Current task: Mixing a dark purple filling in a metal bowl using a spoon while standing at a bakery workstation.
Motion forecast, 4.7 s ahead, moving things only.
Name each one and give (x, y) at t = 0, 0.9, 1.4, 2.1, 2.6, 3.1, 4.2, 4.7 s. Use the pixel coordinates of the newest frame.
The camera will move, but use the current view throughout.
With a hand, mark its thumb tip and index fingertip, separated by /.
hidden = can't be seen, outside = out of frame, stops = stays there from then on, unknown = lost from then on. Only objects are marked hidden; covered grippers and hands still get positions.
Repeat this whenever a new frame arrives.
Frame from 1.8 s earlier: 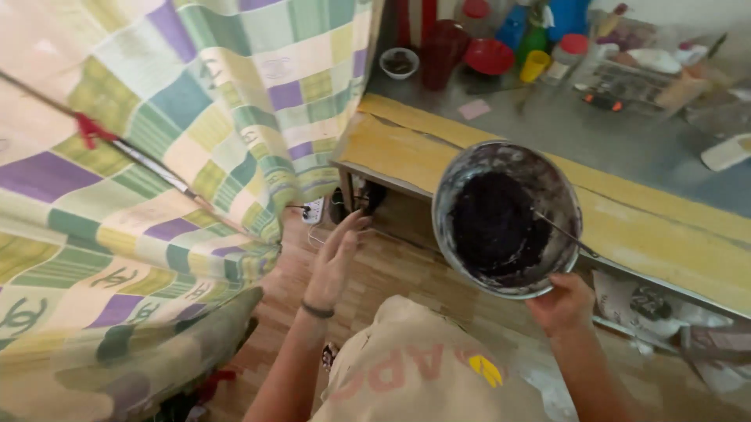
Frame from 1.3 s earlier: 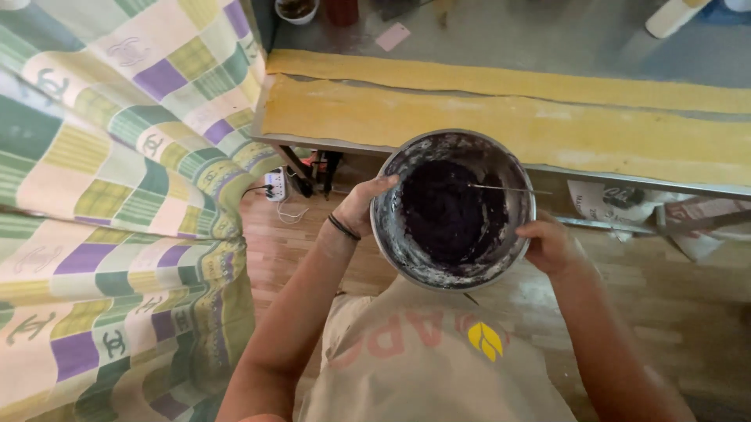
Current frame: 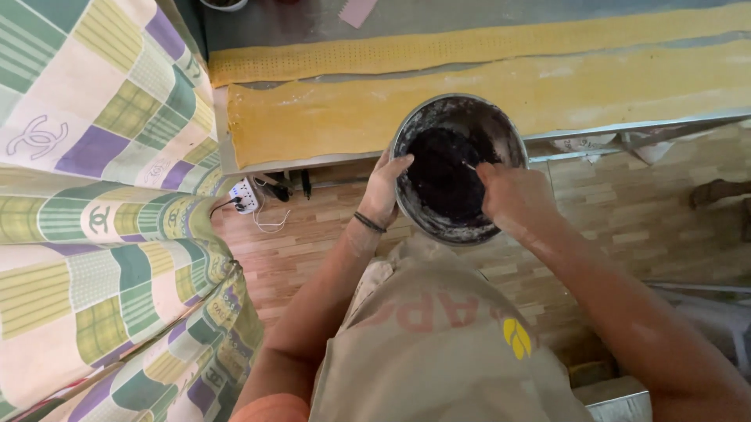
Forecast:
metal bowl of purple filling: (459, 169) (483, 164) (479, 169) (472, 157) (462, 152) (472, 162) (493, 153) (535, 142)
metal spoon: (472, 166) (494, 179) (510, 180) (508, 199) (508, 184) (497, 180) (510, 196) (564, 144)
left hand: (416, 159)/(411, 135) (445, 151)/(439, 123) (439, 163)/(437, 129) (434, 166)/(428, 127) (423, 167)/(417, 130) (431, 170)/(425, 136) (445, 161)/(440, 127) (484, 163)/(475, 123)
right hand: (491, 183)/(487, 181) (510, 201)/(507, 191) (523, 202)/(521, 198) (514, 217)/(516, 211) (517, 202)/(515, 204) (500, 200)/(506, 200) (528, 210)/(524, 205) (577, 168)/(575, 168)

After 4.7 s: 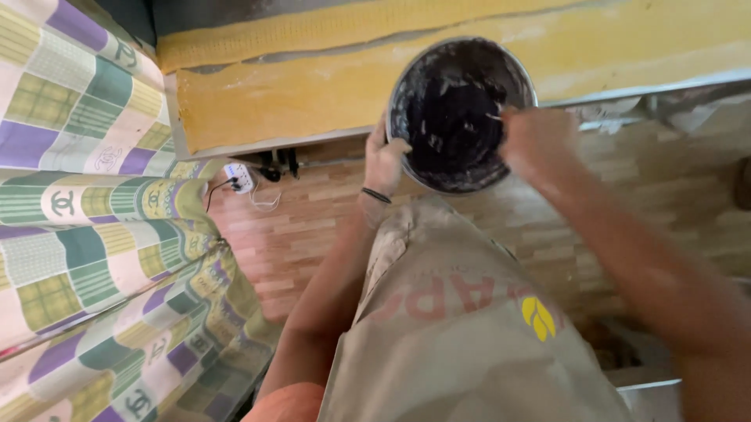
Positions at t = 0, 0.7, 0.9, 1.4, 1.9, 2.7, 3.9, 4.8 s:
metal bowl of purple filling: (461, 115) (517, 124) (535, 129) (516, 97) (491, 42) (532, 27) (522, 67) (583, 114)
metal spoon: (494, 116) (514, 145) (521, 134) (539, 106) (559, 75) (597, 71) hidden hidden
left hand: (406, 141)/(395, 97) (461, 136)/(458, 88) (473, 135)/(475, 85) (462, 95)/(474, 47) (440, 39)/outside (466, 23)/outside (473, 55)/(492, 11) (541, 84)/(558, 53)
right hand: (510, 144)/(510, 143) (549, 163)/(545, 157) (553, 137)/(550, 136) (543, 125)/(542, 121) (544, 73)/(553, 74) (624, 75)/(614, 78) (557, 102)/(562, 92) (612, 141)/(601, 153)

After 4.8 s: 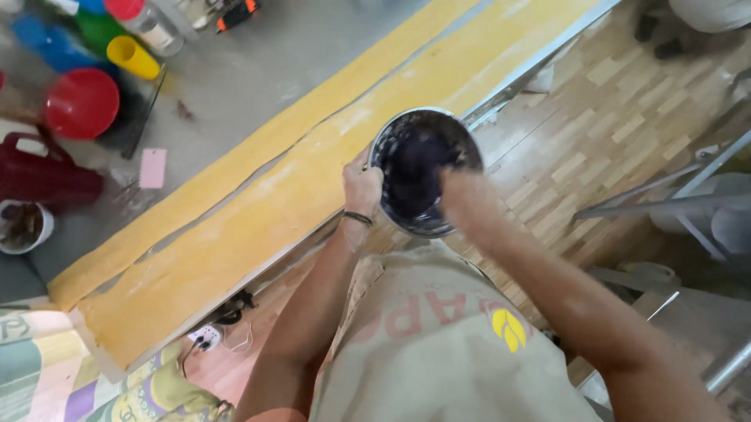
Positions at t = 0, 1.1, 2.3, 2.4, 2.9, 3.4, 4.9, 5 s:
metal bowl of purple filling: (425, 172) (592, 116) outside outside outside outside outside outside
metal spoon: hidden (662, 109) outside stops
left hand: (379, 169)/(378, 139) (552, 117)/(551, 82) (747, 103)/(747, 95) outside outside outside outside outside
right hand: (453, 187)/(455, 196) (624, 147)/(626, 160) outside outside outside outside outside outside

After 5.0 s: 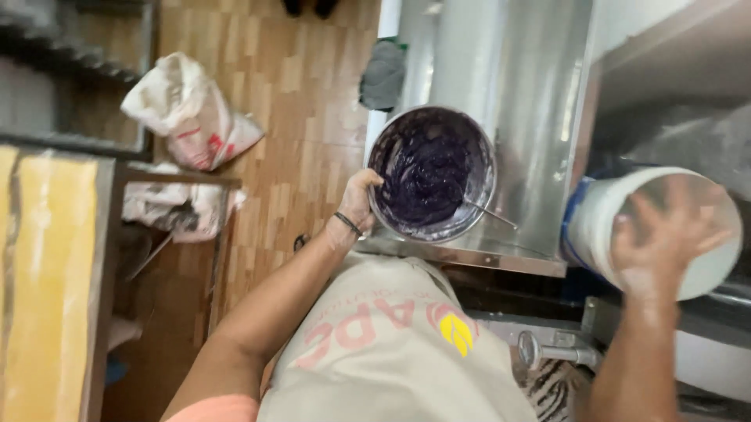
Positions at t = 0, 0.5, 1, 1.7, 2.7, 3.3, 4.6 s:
metal bowl of purple filling: (431, 173) (384, 171) (275, 238) (193, 286) (209, 264) (211, 280) (181, 290)
metal spoon: (487, 211) (428, 214) (310, 261) (204, 290) (208, 302) (202, 265) (235, 318)
left hand: (382, 179)/(390, 165) (336, 203)/(333, 185) (232, 266)/(208, 223) (172, 319)/(140, 281) (184, 300)/(169, 273) (181, 311)/(162, 278) (158, 319)/(131, 291)
right hand: (629, 209)/(636, 192) (438, 223)/(447, 218) (353, 262)/(352, 254) (250, 288)/(251, 282) (256, 287)/(252, 281) (244, 258)/(245, 247) (274, 321)/(275, 305)

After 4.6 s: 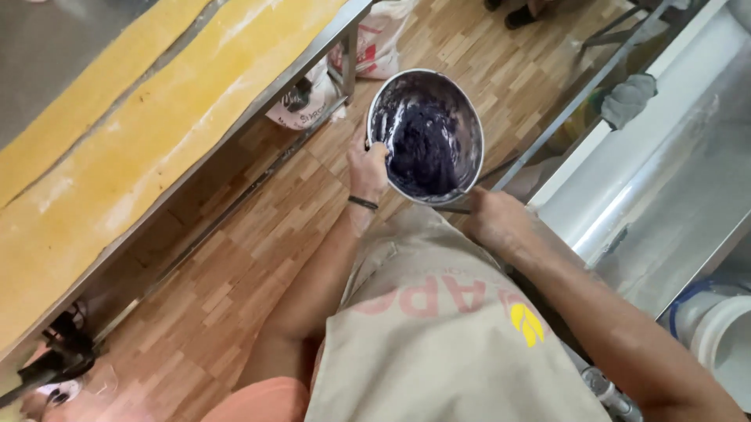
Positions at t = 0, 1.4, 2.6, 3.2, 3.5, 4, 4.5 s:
metal bowl of purple filling: (425, 137) (436, 168) (405, 136) (384, 141) (355, 150) (296, 152) (269, 162)
metal spoon: (467, 190) hidden hidden hidden hidden (322, 182) (319, 168)
left hand: (385, 146)/(375, 107) (384, 172)/(380, 138) (361, 151)/(344, 113) (350, 177)/(321, 155) (321, 171)/(293, 145) (260, 177)/(235, 149) (238, 193)/(206, 167)
right hand: (474, 217)/(475, 205) (452, 187)/(451, 179) (456, 158)/(457, 151) (436, 160)/(435, 154) (406, 160)/(406, 156) (342, 190)/(344, 187) (341, 157)/(341, 159)

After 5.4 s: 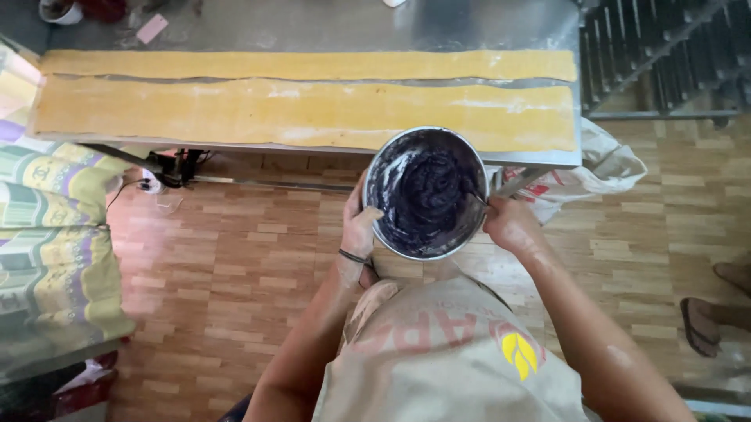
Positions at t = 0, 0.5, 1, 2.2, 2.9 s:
metal bowl of purple filling: (426, 193) (382, 194) (353, 160) (348, 158) (327, 126)
metal spoon: (476, 197) (421, 168) hidden hidden hidden
left hand: (387, 213)/(372, 167) (345, 203)/(340, 183) (322, 173)/(320, 147) (316, 171)/(317, 151) (311, 155)/(312, 135)
right hand: (489, 209)/(488, 213) (436, 174)/(438, 180) (382, 172)/(384, 172) (363, 164)/(370, 171) unknown

